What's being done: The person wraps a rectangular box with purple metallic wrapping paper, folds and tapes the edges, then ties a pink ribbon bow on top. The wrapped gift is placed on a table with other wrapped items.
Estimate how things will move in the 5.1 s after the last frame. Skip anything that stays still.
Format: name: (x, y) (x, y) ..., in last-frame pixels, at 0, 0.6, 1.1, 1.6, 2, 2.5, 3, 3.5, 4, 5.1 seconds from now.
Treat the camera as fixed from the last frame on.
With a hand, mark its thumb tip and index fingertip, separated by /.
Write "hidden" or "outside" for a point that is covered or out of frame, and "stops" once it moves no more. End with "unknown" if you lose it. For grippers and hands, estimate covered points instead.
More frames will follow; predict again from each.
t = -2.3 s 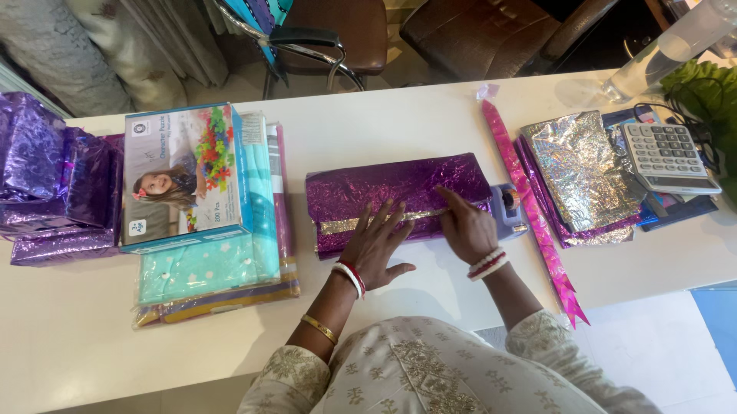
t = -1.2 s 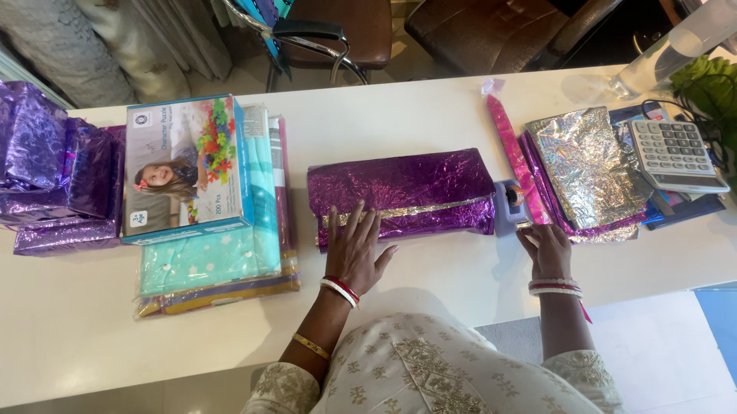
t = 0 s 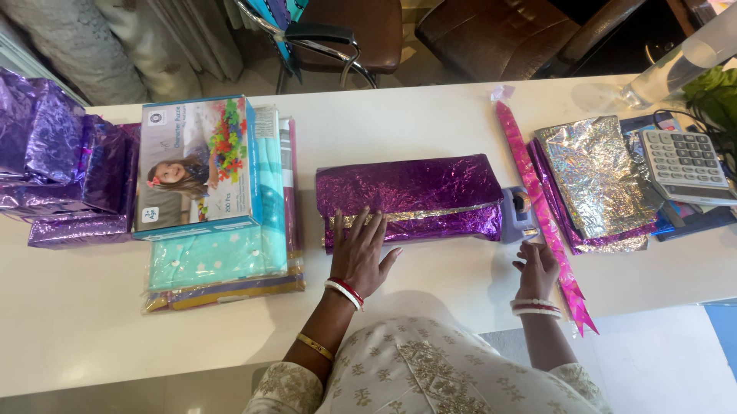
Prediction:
left hand: (400, 249)/(381, 215) (392, 242)/(382, 213) (392, 250)/(381, 230) (391, 251)/(390, 228) (393, 254)/(390, 231) (396, 257)/(390, 234) (400, 259)/(391, 232) (465, 243)/(451, 199) stops
right hand: (527, 241)/(525, 245) (414, 230)/(398, 222) (414, 224)/(393, 225) (410, 231)/(391, 223) (409, 227)/(391, 216) (403, 210)/(399, 201) (442, 196)/(440, 182) (524, 223)/(533, 220) (531, 225)/(527, 226) (529, 241)/(528, 242)

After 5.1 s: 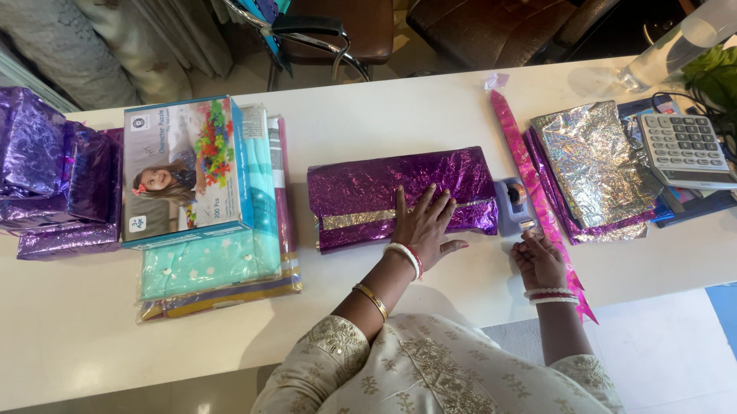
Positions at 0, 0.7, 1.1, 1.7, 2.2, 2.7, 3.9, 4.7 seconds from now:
left hand: (468, 244)/(451, 198) (467, 244)/(452, 199) (465, 242)/(452, 192) (452, 247)/(455, 192) (449, 253)/(454, 220) stops
right hand: (529, 234)/(528, 236) (522, 241)/(522, 244) (491, 211)/(470, 203) (480, 216)/(461, 209) (476, 221)/(462, 207) (476, 210)/(471, 203) (462, 211)/(463, 207) (462, 200)/(467, 184)

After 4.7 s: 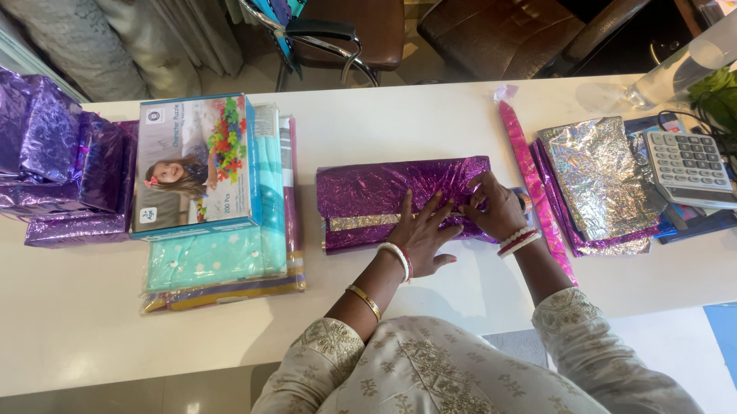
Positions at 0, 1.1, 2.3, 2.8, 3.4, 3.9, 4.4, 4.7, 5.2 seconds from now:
box wrapped in purple metallic paper: (409, 204) (391, 222) (421, 232) (426, 251) (430, 259) (431, 252) stops
left hand: (455, 260)/(458, 226) (353, 196)/(332, 184) (401, 259)/(401, 239) (406, 263)/(400, 241) (395, 256)/(403, 259) (412, 258)/(389, 255) (437, 270)/(416, 209) (411, 246)/(416, 207) (415, 251)/(400, 228)
right hand: (467, 207)/(473, 191) (398, 228)/(410, 176) (457, 249)/(453, 235) (454, 255)/(461, 241) (468, 253)/(459, 256) (449, 251)/(454, 233) (449, 246)/(454, 226) (452, 239)/(463, 211) (457, 233)/(460, 226)

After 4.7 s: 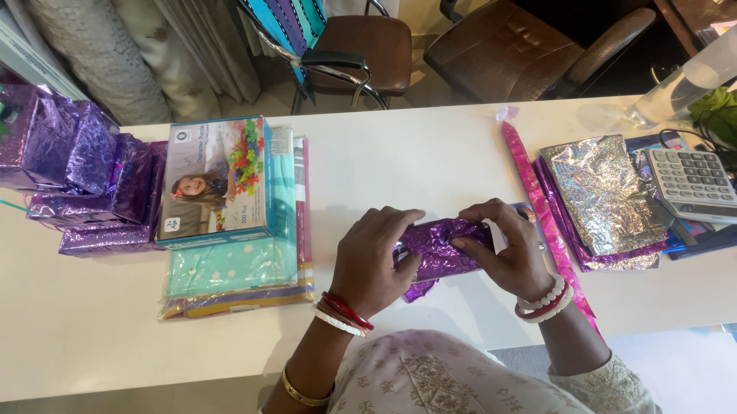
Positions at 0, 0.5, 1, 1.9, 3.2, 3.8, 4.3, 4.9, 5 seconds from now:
box wrapped in purple metallic paper: (438, 252) (434, 253) (435, 252) (433, 250) (431, 239) (428, 233) (428, 230) stops
left hand: (416, 250)/(420, 212) (419, 254)/(404, 231) (401, 239)/(400, 235) (409, 248)/(396, 245) (406, 238)/(393, 231) (435, 253)/(417, 212) (430, 247)/(427, 209) stops
right hand: (456, 245)/(466, 217) (461, 240)/(463, 232) (457, 237)/(465, 223) (469, 233)/(466, 234) (465, 225)/(455, 215) (453, 250)/(462, 209) (535, 232)/(539, 224) (555, 245)/(551, 251) (555, 243)/(550, 252)

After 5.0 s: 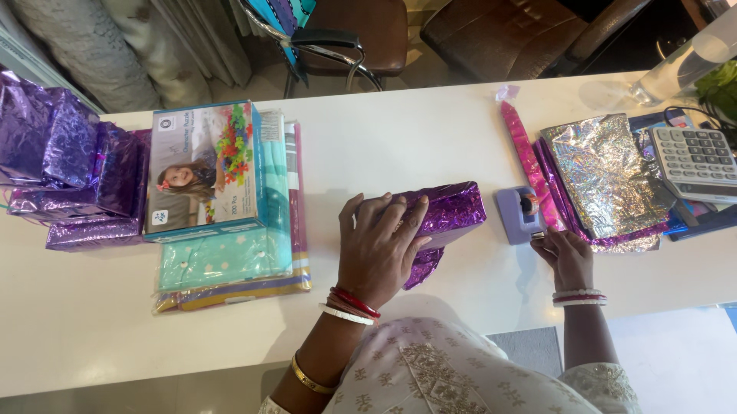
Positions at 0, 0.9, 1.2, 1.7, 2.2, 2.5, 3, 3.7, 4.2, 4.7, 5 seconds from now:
lavender tape dispenser: (519, 214) (519, 214) (519, 214) (519, 214) (519, 214) (519, 214) (513, 214) (511, 216) (509, 217) (497, 229) (497, 229)
right hand: (554, 229)/(550, 238) (551, 231)/(548, 228) (552, 233)/(551, 232) (548, 236)/(542, 231) (547, 232)/(541, 235) (549, 240)/(542, 239) (547, 236)/(539, 237) (542, 237)/(537, 238) (545, 233)/(539, 232) (472, 204)/(460, 204) (467, 199)/(455, 197)

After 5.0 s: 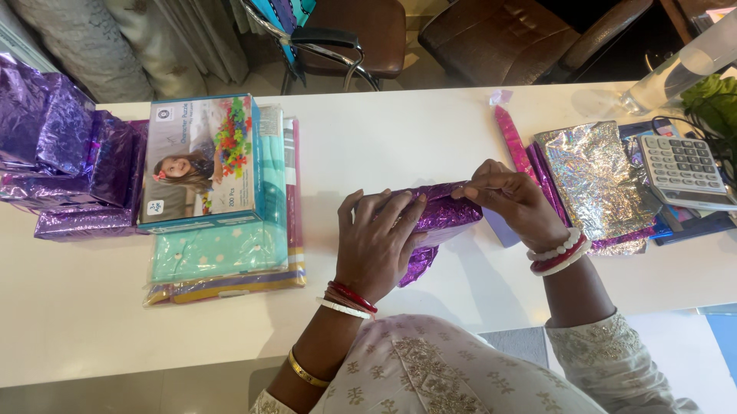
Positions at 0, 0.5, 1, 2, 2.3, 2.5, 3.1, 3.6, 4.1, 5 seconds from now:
left hand: (423, 233)/(420, 199) (425, 234)/(421, 200) (425, 236)/(422, 202) (425, 241)/(424, 204) (425, 239)/(424, 202) (427, 238)/(425, 201) (427, 237)/(418, 199) (425, 236)/(417, 196) (426, 233)/(418, 195) (427, 234)/(406, 191)
right hand: (469, 197)/(457, 195) (463, 196)/(455, 187) (458, 199)/(460, 165) (461, 199)/(458, 178) (469, 194)/(462, 174) (530, 192)/(526, 190) (528, 222)/(528, 225) (545, 224)/(539, 229) (548, 236)/(540, 238) (547, 234)/(541, 237)

